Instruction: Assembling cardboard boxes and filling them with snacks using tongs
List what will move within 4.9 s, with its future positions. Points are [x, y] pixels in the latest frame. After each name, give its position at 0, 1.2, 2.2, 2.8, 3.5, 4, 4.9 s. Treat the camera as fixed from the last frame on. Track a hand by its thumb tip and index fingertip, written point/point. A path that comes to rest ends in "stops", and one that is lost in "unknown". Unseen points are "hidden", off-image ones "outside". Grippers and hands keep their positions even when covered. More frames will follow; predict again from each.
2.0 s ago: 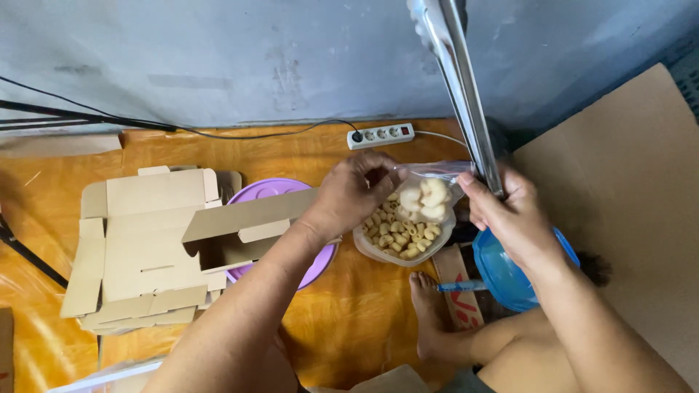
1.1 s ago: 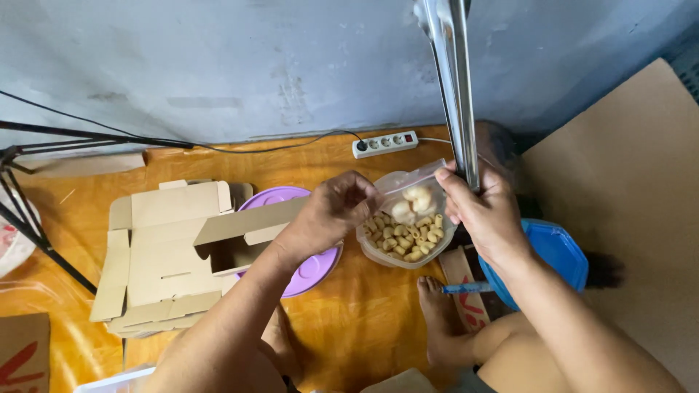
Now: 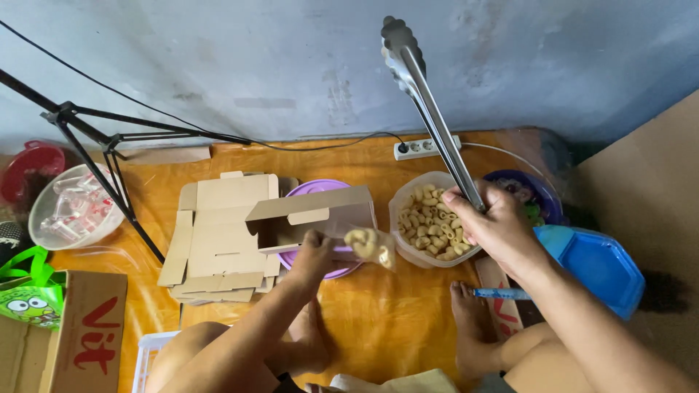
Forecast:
metal tongs: [431, 114] [406, 113] [688, 113] [667, 270] [521, 179] [505, 171] [504, 172]
small clear bag of snacks: [368, 245] [299, 224] [301, 238] stops
blue hexagonal lid: [588, 271] [588, 271] [588, 271] [568, 271] [461, 232] [447, 225] [445, 223]
left hand: [331, 238]/[330, 239] [312, 237]/[291, 233] [285, 233]/[278, 208] [296, 218]/[293, 199] [315, 211]/[307, 193] stops
right hand: [446, 199]/[447, 198] [436, 198]/[436, 195] [649, 189]/[654, 202] [614, 293]/[627, 313] [502, 223]/[520, 231] [485, 214]/[504, 219] [483, 216]/[509, 226]

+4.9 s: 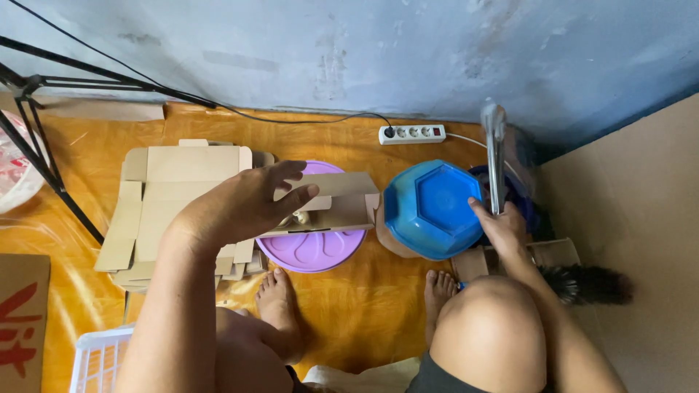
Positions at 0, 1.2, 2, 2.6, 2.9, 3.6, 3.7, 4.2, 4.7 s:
metal tongs: [496, 159] [492, 112] [380, 148] [469, 67] outside [519, 318] [506, 315] [489, 316] hidden
long folded cardboard box: [322, 204] [322, 204] [298, 194] [291, 212] stops
left hand: [309, 192]/[298, 171] [271, 169]/[250, 183] [233, 149]/[235, 182] [181, 161]/[191, 184] [261, 271]/[243, 251] [318, 326]/[294, 283] [315, 324]/[294, 284] [313, 326]/[292, 287] [187, 191]/[193, 205]
right hand: [471, 203]/[493, 214] [494, 187]/[489, 197] [365, 186]/[375, 194] [481, 136]/[456, 160] [663, 259]/[662, 248] [510, 329]/[490, 341] [516, 328]/[495, 349] [502, 340]/[527, 341] [530, 356]/[531, 368]

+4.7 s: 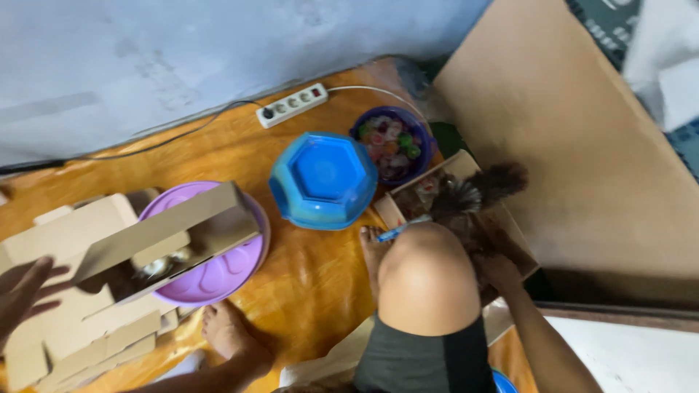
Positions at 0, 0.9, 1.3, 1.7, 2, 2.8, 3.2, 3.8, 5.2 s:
long folded cardboard box: [169, 247] [169, 247] [179, 230] [169, 233] [183, 230] [185, 232] [181, 232] [180, 233] [175, 236]
Vit water cup with red label: hidden [381, 181] [288, 228] [247, 229] [253, 217] [228, 222] [233, 217] [227, 222] [227, 222]
left hand: [47, 260]/[72, 268] [86, 232]/[85, 232] [112, 231]/[107, 222] [147, 249]/[126, 223] [139, 262]/[140, 229] [143, 238]/[145, 228] [137, 241]/[140, 232] [110, 258]/[137, 244] [69, 287]/[78, 275]
right hand: [480, 259]/[486, 267] [378, 154]/[357, 159] [276, 206]/[264, 211] [232, 201]/[246, 218] [232, 218]/[265, 200] [216, 241]/[213, 219] [219, 238]/[204, 217] [260, 198]/[256, 197] [402, 174]/[394, 164]

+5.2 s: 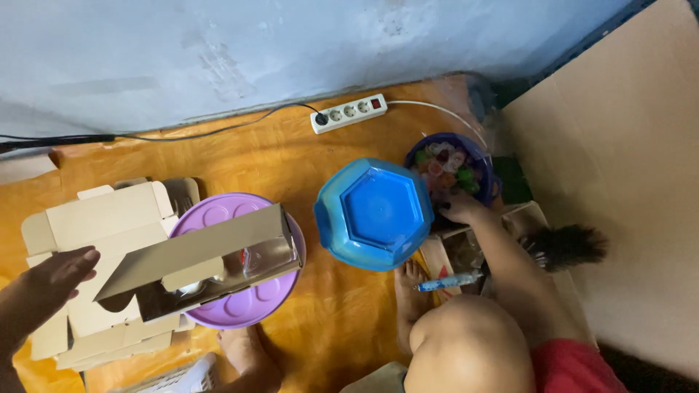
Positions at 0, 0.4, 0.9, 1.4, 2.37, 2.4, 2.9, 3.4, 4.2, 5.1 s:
long folded cardboard box: [205, 265] [205, 265] [205, 265] [205, 265] [206, 253] [206, 253] [204, 252] [190, 254] [198, 248] [200, 246]
small purple jelly cup: hidden hidden [481, 184] [343, 242] hidden hidden hidden [337, 161] stops
left hand: [85, 275]/[95, 262] [95, 256]/[96, 256] [108, 233]/[108, 227] [140, 222]/[141, 212] [154, 237]/[149, 219] [154, 237]/[149, 219] [151, 237]/[148, 217] [131, 230]/[130, 214] [164, 264]/[145, 223] [197, 273]/[188, 209]
right hand: [441, 211]/[435, 197] [426, 203]/[440, 195] [468, 185]/[468, 191] [286, 271]/[284, 285] [254, 241]/[266, 219] [254, 242]/[265, 217] [250, 252]/[261, 223] [313, 260]/[309, 249] [286, 241]/[283, 221] [282, 235]/[284, 198]

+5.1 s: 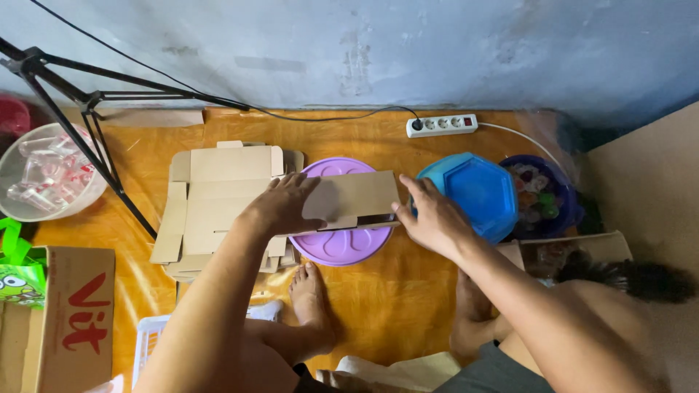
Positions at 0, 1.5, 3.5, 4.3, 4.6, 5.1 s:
long folded cardboard box: [341, 202] [346, 185] [448, 166] [422, 160] [416, 158] [415, 157]
left hand: [322, 228]/[320, 179] [281, 142]/[282, 172] [365, 297]/[342, 271] [322, 270]/[320, 273] [316, 269]/[316, 271] [330, 274]/[313, 269]
right hand: [399, 207]/[402, 180] [416, 153]/[411, 177] outside outside outside [500, 391]/[500, 390]

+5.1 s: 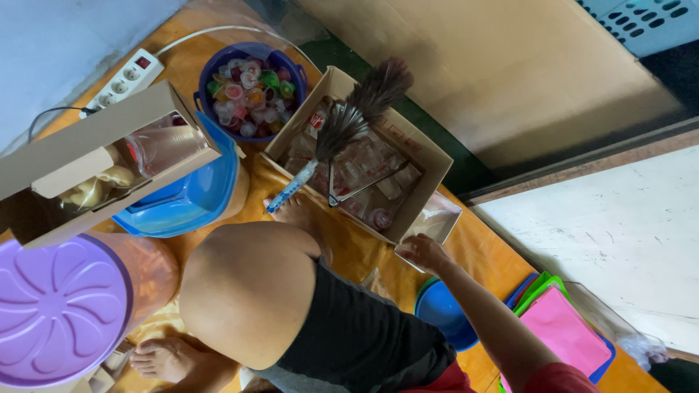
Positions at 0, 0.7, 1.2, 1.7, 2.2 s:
left hand: [177, 324]/[146, 344] [199, 321]/[149, 341] [208, 321]/[158, 341] [216, 327]/[151, 341] [180, 335]/[160, 342]
right hand: [399, 252]/[403, 247] [417, 239]/[411, 232] [412, 246]/[412, 246] [414, 249]/[413, 243] [443, 219]/[436, 220]

